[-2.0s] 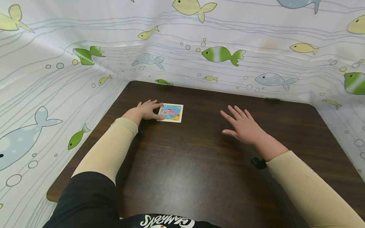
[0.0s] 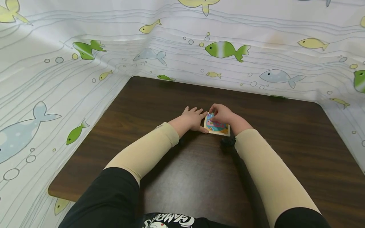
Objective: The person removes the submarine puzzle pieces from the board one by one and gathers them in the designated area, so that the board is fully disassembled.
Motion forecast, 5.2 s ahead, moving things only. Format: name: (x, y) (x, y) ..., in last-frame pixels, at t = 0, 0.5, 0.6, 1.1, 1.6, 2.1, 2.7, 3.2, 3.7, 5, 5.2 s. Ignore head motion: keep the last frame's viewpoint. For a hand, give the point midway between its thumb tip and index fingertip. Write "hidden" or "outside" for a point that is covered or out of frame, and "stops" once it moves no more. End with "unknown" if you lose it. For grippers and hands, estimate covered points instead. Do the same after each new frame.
blue and purple corner puzzle piece: (209, 117) (210, 117) (210, 118) (210, 117) (210, 116) (211, 115) (212, 114) (239, 116) (243, 120) hidden hidden
right hand: (207, 117) (207, 116) (207, 116) (207, 116) (208, 115) (209, 114) (211, 112) (237, 112) (241, 116) (212, 118) (212, 118)

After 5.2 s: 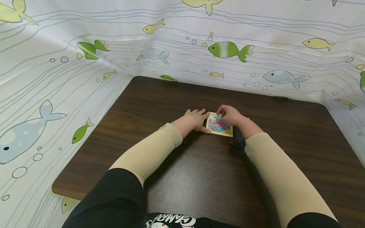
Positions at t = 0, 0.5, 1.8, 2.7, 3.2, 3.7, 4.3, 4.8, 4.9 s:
light blue edge puzzle piece: (218, 117) (219, 117) (219, 115) (258, 122) (257, 122) (258, 121) (263, 123) stops
right hand: (215, 118) (215, 118) (218, 113) (259, 119) (258, 120) (257, 121) (255, 114) (226, 118) (226, 119)

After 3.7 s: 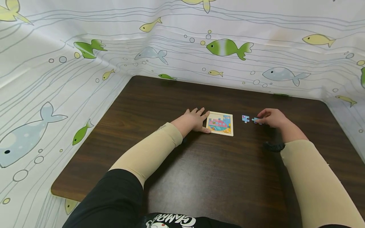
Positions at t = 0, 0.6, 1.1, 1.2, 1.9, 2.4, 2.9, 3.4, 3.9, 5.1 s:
light blue corner puzzle piece: (227, 118) (227, 118) (227, 118) (228, 117) (227, 118) (227, 117) (228, 117) (241, 112) (274, 120) hidden
right hand: (256, 119) (254, 113) (226, 117) (225, 117) (225, 118) (225, 118) (227, 115) (240, 108) (274, 115) (263, 110)

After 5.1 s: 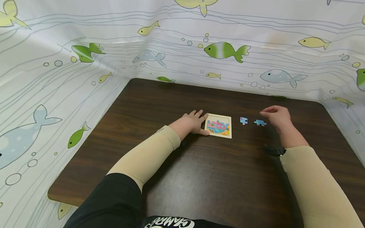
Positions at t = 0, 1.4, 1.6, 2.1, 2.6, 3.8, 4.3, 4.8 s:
multicolored edge puzzle piece: (210, 124) (211, 124) (211, 124) (214, 122) (235, 128) (244, 133) stops
right hand: (261, 112) (210, 123) (211, 123) (213, 120) (234, 126) (242, 127) (221, 122) unknown

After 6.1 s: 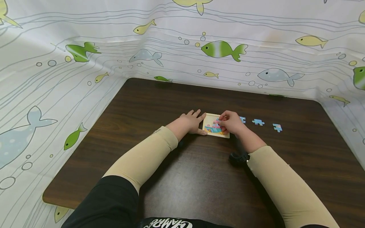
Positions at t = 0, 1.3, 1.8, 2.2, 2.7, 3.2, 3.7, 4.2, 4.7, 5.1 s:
pink center puzzle piece: (217, 124) (259, 133) stops
pink and blue edge puzzle piece: (223, 126) (223, 126) (223, 126) (223, 126) (223, 126) (223, 126) (223, 125) (223, 123) (227, 124) (252, 127)
right hand: (216, 122) (259, 130) (261, 132) (256, 126) (230, 123) (222, 126) (222, 125) (224, 121) (230, 121) (254, 125)

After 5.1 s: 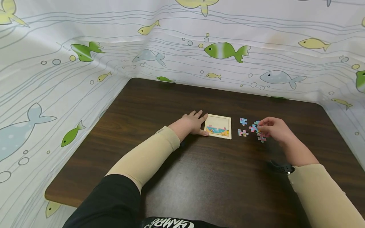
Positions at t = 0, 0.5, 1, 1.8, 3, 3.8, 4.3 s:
pink and blue edge puzzle piece: (254, 128) (280, 139) stops
right hand: (256, 126) (281, 138) unknown

